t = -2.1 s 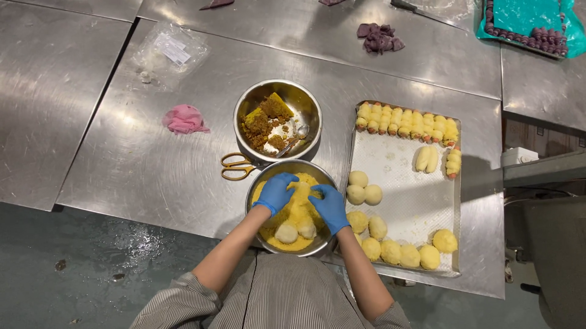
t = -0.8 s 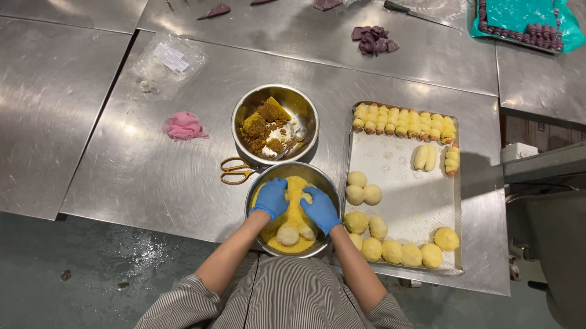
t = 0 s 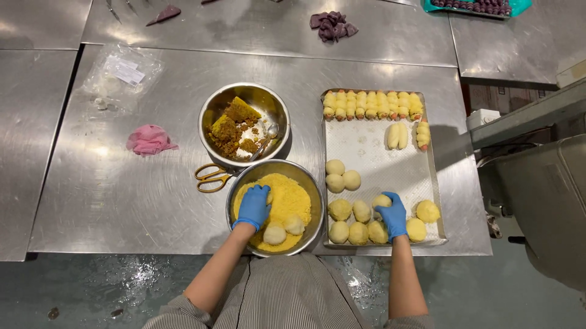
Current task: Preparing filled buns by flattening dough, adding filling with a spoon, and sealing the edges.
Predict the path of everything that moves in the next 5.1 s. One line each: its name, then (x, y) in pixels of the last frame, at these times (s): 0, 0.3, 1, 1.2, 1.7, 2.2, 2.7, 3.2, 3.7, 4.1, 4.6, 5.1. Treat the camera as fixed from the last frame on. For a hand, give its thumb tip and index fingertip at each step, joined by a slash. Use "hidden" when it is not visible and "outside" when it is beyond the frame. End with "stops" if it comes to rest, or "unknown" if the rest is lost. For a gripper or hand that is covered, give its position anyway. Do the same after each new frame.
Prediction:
crumb-coated dough ball: (263, 193) (265, 187) (263, 190) (275, 188) (336, 181) (394, 202) stops
crumb-coated dough ball: hidden (258, 217) (245, 208) (250, 201) (266, 192) (267, 195) (282, 188) (278, 186) (300, 190) (421, 192) (417, 181) (423, 179)
crumb-coated dough ball: (275, 234) (275, 234) (275, 234) (275, 234) (275, 234) (275, 234) (275, 234) (275, 228) (266, 207) (275, 207) stops
left hand: (269, 204)/(268, 188) (271, 191)/(262, 178) (257, 215)/(249, 205) (254, 213)/(255, 204) (273, 203)/(264, 184) (257, 210)/(248, 201) (264, 199)/(259, 187) (282, 235)/(272, 213) (271, 214)/(277, 198) (276, 218)/(279, 197) (276, 213)/(277, 193) (272, 211)/(271, 194)
right hand: (376, 204)/(384, 191) (370, 203)/(379, 187) (267, 194)/(269, 181) (259, 203)/(265, 183) (327, 187)/(343, 170) (360, 185)/(368, 177) (276, 197)/(284, 180) (274, 199)/(274, 180) (293, 194)/(301, 180) (416, 191)/(432, 186) (416, 179)/(430, 173) (427, 175)/(435, 171)

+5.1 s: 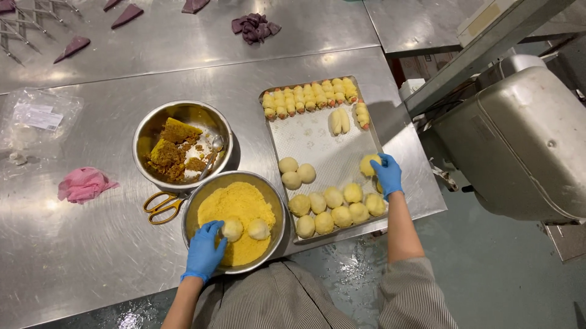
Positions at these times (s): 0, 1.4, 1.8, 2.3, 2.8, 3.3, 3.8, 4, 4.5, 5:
crumb-coated dough ball: (370, 165) hidden (358, 169) stops
crumb-coated dough ball: (232, 229) (235, 235) (216, 229) (212, 224) (217, 227) (223, 229) (221, 230) (222, 230) (234, 229) (324, 178)
crumb-coated dough ball: (259, 229) (259, 229) (259, 229) (257, 231) (255, 233) (250, 224) (339, 162) (341, 173) stops
left hand: (226, 239)/(222, 222) (232, 245)/(232, 224) (208, 237)/(201, 224) (195, 230)/(194, 218) (220, 235)/(207, 218) (224, 239)/(217, 221) (223, 240)/(216, 221) (226, 237)/(215, 220) (245, 231)/(230, 213) (240, 236)/(241, 234)
right hand: (372, 162)/(379, 155) (338, 172)/(338, 153) (230, 238)/(225, 210) (231, 241)/(231, 210) (252, 245)/(245, 229) (237, 235)/(247, 222) (327, 162)/(338, 153) (337, 174)/(339, 161) (242, 247)/(221, 224) (318, 187)/(319, 167)

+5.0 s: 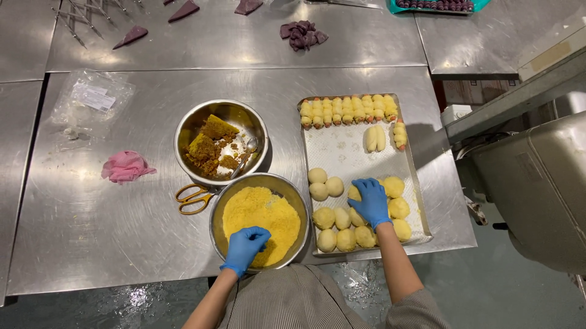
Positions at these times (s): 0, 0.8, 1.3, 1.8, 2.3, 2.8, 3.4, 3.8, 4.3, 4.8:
steel bowl of yellow crumbs: (259, 222) (249, 226) (199, 233) (92, 210) (101, 198) stops
yellow-handled scissors: (199, 197) (199, 197) (199, 197) (199, 197) (199, 197) (199, 197) (199, 197) (199, 197) (190, 193) (181, 187)
plain dough piece: (319, 191) (319, 191) (319, 191) (319, 191) (316, 196) (311, 183) (284, 220) (218, 229) (208, 222) (211, 222)
plain dough ball: (317, 176) (317, 176) (317, 176) (317, 176) (315, 181) (295, 179) (263, 196) stops
plain dough ball: (334, 186) (334, 186) (334, 186) (334, 186) (323, 174) (308, 157) (271, 187) stops
left hand: (267, 236)/(267, 234) (202, 217)/(189, 211) (158, 263)/(160, 260) (106, 253)/(131, 250) (173, 238)/(189, 235) (202, 232)/(215, 226) (185, 229)/(196, 222) (175, 219)/(185, 217) (184, 217)/(184, 205) (201, 240)/(208, 223)
right hand: (350, 200)/(354, 180) (294, 202)/(297, 187) (238, 215)/(238, 207) (326, 164)/(328, 156) (310, 188)/(322, 180) (305, 166)/(313, 159) (281, 214)/(286, 200) (218, 234)/(217, 217) (246, 204)/(247, 196) (215, 237)/(210, 223)

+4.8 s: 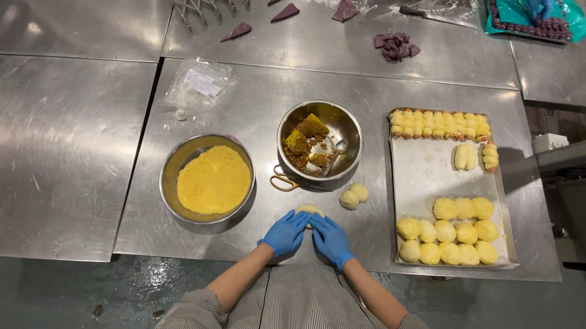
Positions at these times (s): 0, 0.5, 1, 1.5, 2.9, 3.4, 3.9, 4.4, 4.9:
left hand: (301, 232)/(308, 217) (300, 222)/(310, 199) (304, 220)/(312, 196) (307, 235)/(308, 210) (302, 228)/(299, 199) (294, 215)/(300, 197) (298, 212)/(300, 198) (306, 212)/(307, 201) (314, 205)/(310, 200)
right hand: (314, 231)/(310, 217) (313, 218)/(310, 204) (315, 220)/(309, 200) (314, 237)/(314, 211) (304, 215)/(306, 195) (297, 216)/(303, 193) (297, 219)/(305, 194) (308, 222)/(317, 198) (308, 252)/(318, 226)

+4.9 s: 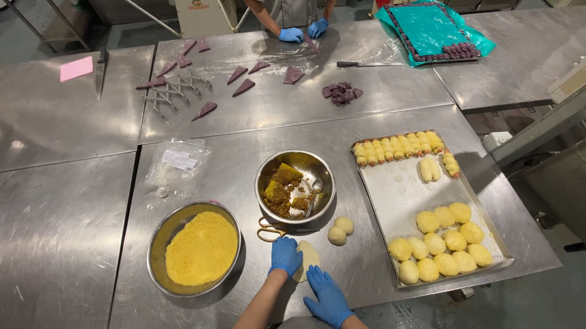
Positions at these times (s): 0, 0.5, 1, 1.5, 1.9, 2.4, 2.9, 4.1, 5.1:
plain dough piece: (305, 260) (295, 280) (287, 237) (288, 244) (285, 242) (290, 247) (278, 242) (277, 226) (252, 250)
left hand: (300, 252)/(295, 248) (287, 272)/(283, 261) (272, 228)/(284, 213) (275, 234)/(276, 215) (275, 230)/(279, 225) (278, 242)/(285, 241) (245, 243)/(243, 232) (262, 230)/(273, 211) (235, 253)/(247, 241)
right hand: (305, 303)/(308, 271) (295, 279)/(295, 274) (301, 233)/(302, 215) (297, 235)/(295, 237) (289, 230)/(286, 227) (287, 237)/(285, 213) (304, 222)/(302, 221) (284, 196)/(287, 183) (304, 199)/(314, 191)

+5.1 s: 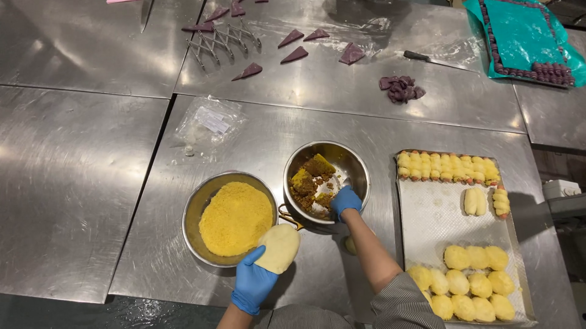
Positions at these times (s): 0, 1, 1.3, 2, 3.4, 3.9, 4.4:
metal spoon: (337, 195) (342, 202) (332, 211) (321, 212) (320, 197) (335, 209) (311, 200)
plain dough piece: (277, 249) (298, 232) (298, 231) (299, 231) (305, 203) (280, 209) (290, 212)
left hand: (261, 248)/(274, 237) (285, 227)/(297, 221) (285, 226)/(297, 219) (287, 228)/(298, 221) (292, 203)/(302, 191) (266, 211)/(274, 196) (275, 210)/(287, 198)
right hand: (334, 200)/(346, 193) (353, 206)/(348, 202) (345, 217)/(338, 210) (331, 224)/(328, 217) (335, 224)/(333, 208) (342, 217)/(341, 214) (330, 214)/(326, 205)

